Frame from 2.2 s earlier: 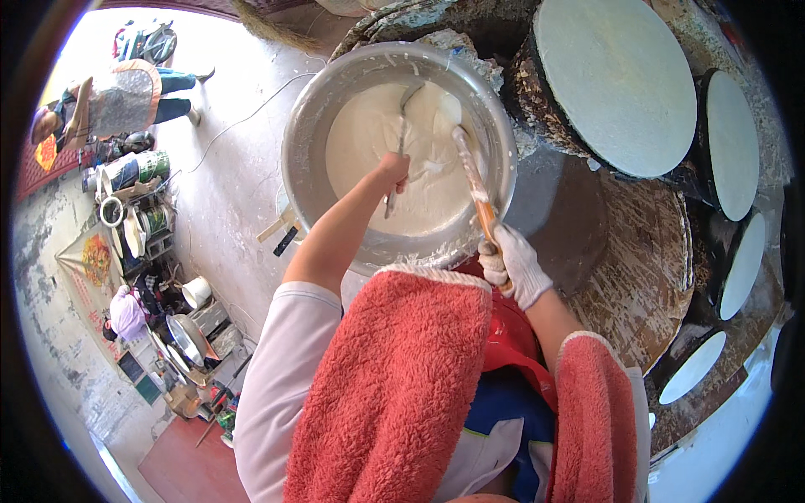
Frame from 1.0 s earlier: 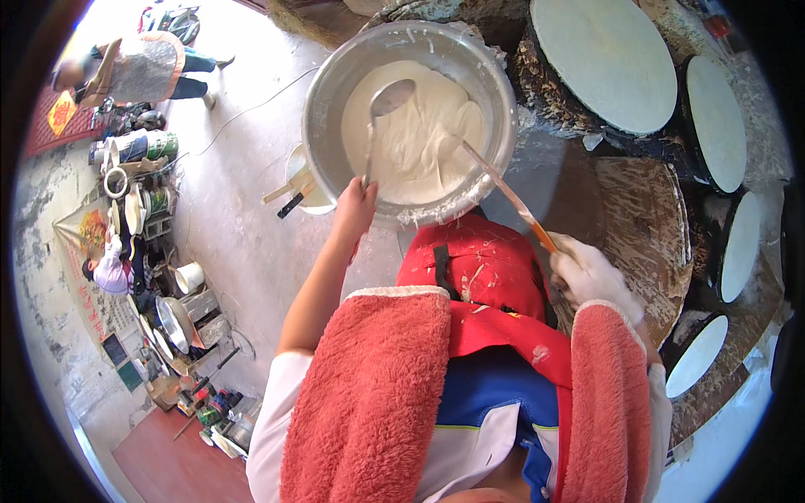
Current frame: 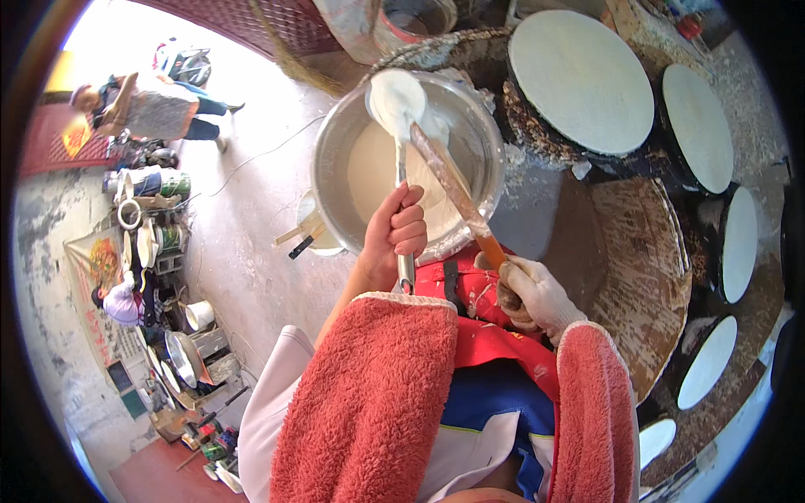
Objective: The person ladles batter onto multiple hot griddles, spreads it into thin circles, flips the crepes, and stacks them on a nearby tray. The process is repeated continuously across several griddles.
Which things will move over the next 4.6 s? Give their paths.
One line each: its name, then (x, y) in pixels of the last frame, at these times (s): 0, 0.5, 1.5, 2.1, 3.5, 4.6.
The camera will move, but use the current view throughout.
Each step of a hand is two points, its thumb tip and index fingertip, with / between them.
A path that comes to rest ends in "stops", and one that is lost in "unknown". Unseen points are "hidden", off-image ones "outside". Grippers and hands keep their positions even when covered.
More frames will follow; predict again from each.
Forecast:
metal ladle: (401, 163) (249, 129) (396, 186) (474, 234) (640, 449) (608, 479)
long wooden spreader: (455, 191) (439, 80) (496, 146) (599, 210) (497, 488) outside
thin round crepe: hidden hidden hidden (593, 490) (593, 490) outside
left hand: (402, 181)/(399, 202) (274, 155)/(283, 191) (397, 214)/(392, 234) (456, 248)/(437, 262) (647, 439)/(652, 440) (619, 471)/(624, 470)
right hand: (504, 268)/(487, 267) (510, 211)/(513, 171) (532, 249)/(540, 224) (571, 302)/(585, 285) (522, 466)/(529, 456) outside

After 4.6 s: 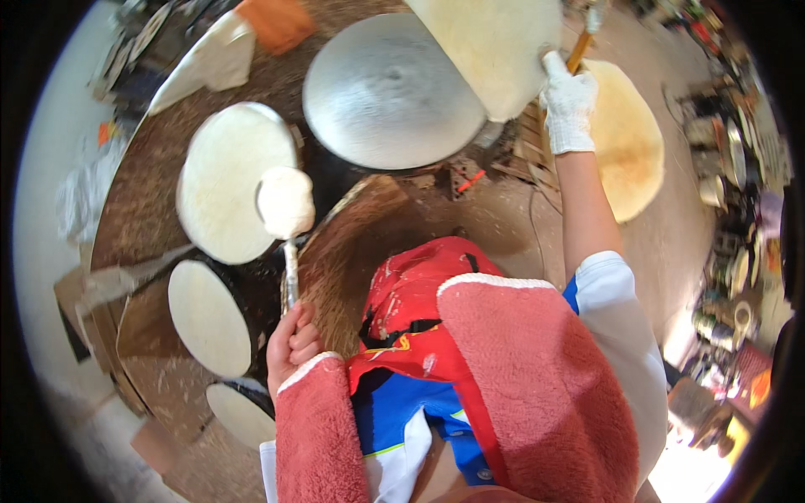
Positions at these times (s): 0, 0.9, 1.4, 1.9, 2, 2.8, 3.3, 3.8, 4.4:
metal ladle: (291, 255) (413, 136) (421, 97) (274, 28) (232, 45) (190, 175) (186, 221) (197, 265) (225, 315)
long wooden spreader: (589, 28) (680, 204) (468, 115) (432, 39) (464, 78) (405, 69) (411, 60) (400, 49) (370, 66)
thin round crepe: (493, 44) (604, 134) stops
left hand: (295, 304)/(295, 321) (406, 174)/(400, 192) (424, 118)/(418, 127) (294, 45)/(283, 67) (255, 70)/(250, 89) (213, 198)/(218, 225) (213, 234)/(223, 257) (231, 275)/(244, 297) (262, 322)/(280, 341)
right hand: (545, 54)/(548, 71) (636, 222)/(635, 224) (464, 173)/(467, 163) (426, 98)/(433, 95) (443, 126)/(450, 120) (435, 116)/(442, 110) (456, 101)/(458, 95) (454, 86)/(452, 81) (437, 81)/(432, 75)

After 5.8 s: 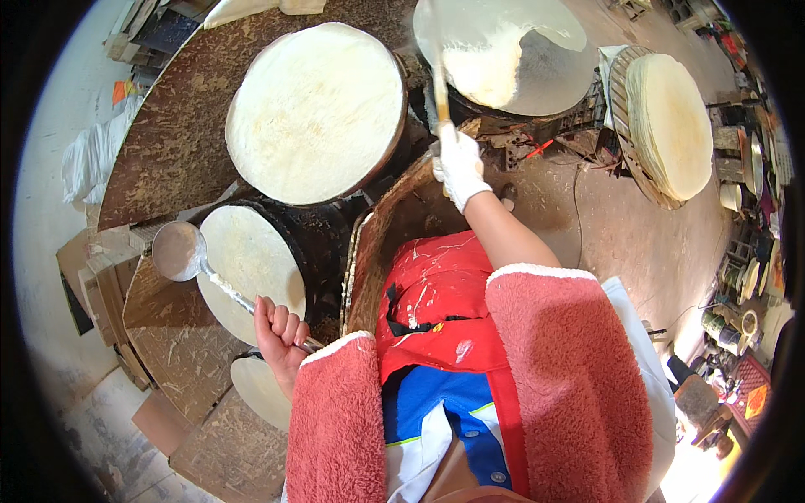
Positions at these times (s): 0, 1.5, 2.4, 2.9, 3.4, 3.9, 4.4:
metal ladle: (226, 288) (349, 201) (503, 114) (501, 70) (520, 73) (403, 229) (330, 361)
long wooden spreader: (438, 69) (550, 113) (558, 74) (551, 80) (552, 83) (439, 99) (303, 206)
left hand: (255, 297)/(266, 319) (382, 228)/(396, 265) (508, 138)/(501, 159) (515, 87)/(512, 99) (513, 94)/(516, 111) (422, 262)/(438, 285) (355, 387)/(365, 404)
right hand: (449, 122)/(439, 137) (584, 167)/(572, 183) (585, 138)/(575, 145) (580, 131)/(571, 144) (587, 125)/(582, 143) (520, 156)/(515, 146) (374, 165)/(355, 153)

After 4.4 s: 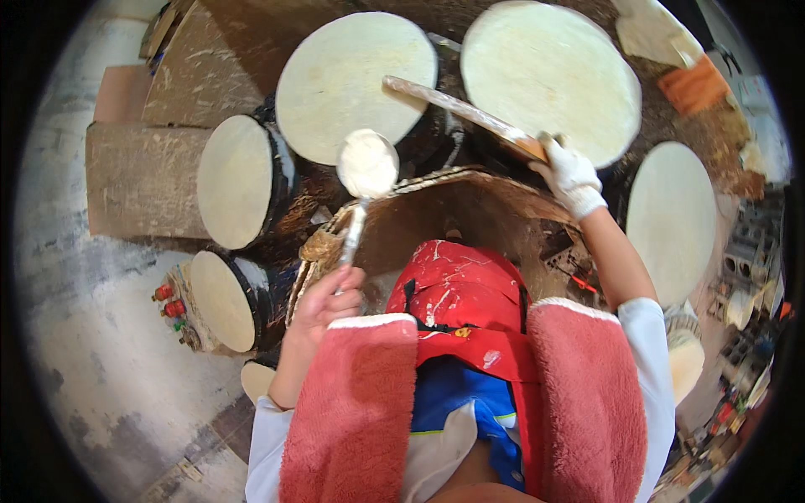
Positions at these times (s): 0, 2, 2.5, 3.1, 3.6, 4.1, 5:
metal ladle: (356, 224) (526, 345) (378, 445) (411, 420) (371, 489) outside (377, 363)
long wooden spreader: (468, 111) hidden (356, 415) (400, 426) (367, 471) (381, 472) (557, 213)
left hand: (344, 264)/(337, 286) (496, 376)/(489, 395) (397, 447)/(408, 454) (413, 416)/(421, 424) (379, 487)/(389, 492) outside (386, 384)/(386, 406)
right hand: (540, 163)/(543, 141) (643, 429)/(633, 428) (407, 415)/(400, 405) (414, 427)/(418, 418) (390, 464)/(393, 455) (390, 448)/(374, 457) (553, 308)/(558, 286)

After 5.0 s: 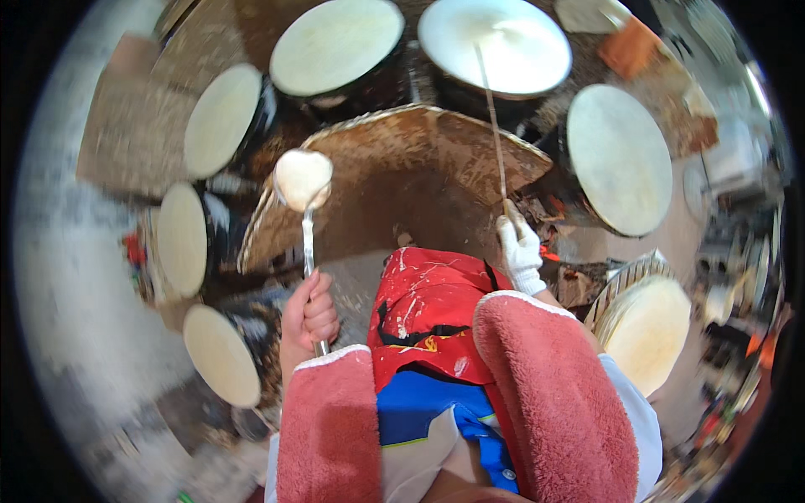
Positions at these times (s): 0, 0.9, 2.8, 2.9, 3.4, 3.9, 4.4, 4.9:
metal ladle: (308, 236) (495, 29) (317, 1) (314, 11) (297, 36) (284, 59) (274, 48) (226, 71)
long wooden spreader: (493, 126) (541, 89) (529, 25) (493, 26) (477, 26) (465, 29) (458, 116) (456, 47)
left hand: (315, 271)/(310, 294) (491, 45)/(481, 52) (320, 20)/(316, 27) (317, 30)/(314, 36) (303, 58)/(303, 65) (291, 82)/(294, 88) (274, 70)/(268, 78) (228, 91)/(220, 101)
right hand: (501, 222)/(505, 206) (508, 123)/(511, 128) (541, 61)/(548, 64) (519, 69)/(519, 71) (522, 64)/(519, 63) (516, 62)/(513, 57) (473, 177)/(477, 182) (424, 87)/(414, 98)

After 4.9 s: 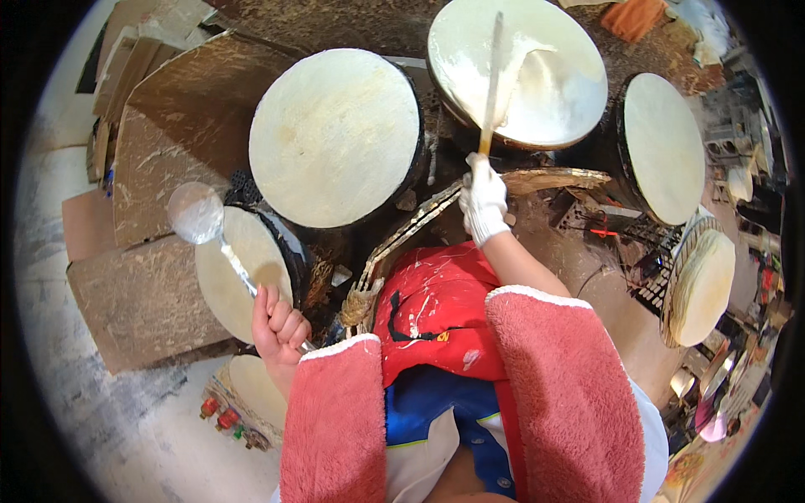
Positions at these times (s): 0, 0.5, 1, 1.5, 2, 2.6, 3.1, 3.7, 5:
metal ladle: (235, 264) (226, 250) (238, 226) (278, 210) (337, 195) (408, 206) (451, 141) (498, 106) (322, 323)
long wooden spreader: (492, 88) (499, 85) (499, 110) (523, 138) (548, 160) (583, 64) (531, 88) (570, 87) (430, 119)
left hand: (257, 285)/(265, 311) (246, 273)/(252, 296) (256, 249)/(257, 278) (297, 241)/(299, 273) (358, 233)/(363, 268) (425, 248)/(442, 286) (458, 180)/(461, 208) (504, 120)/(504, 135) (341, 348)/(357, 368)
right hand: (477, 154)/(471, 171) (493, 143)/(475, 156) (506, 180)/(489, 197) (541, 206)/(523, 223) (585, 214)/(571, 236) (598, 124)/(585, 141) (573, 156)/(564, 167) (589, 153)/(580, 165) (507, 180)/(504, 175)

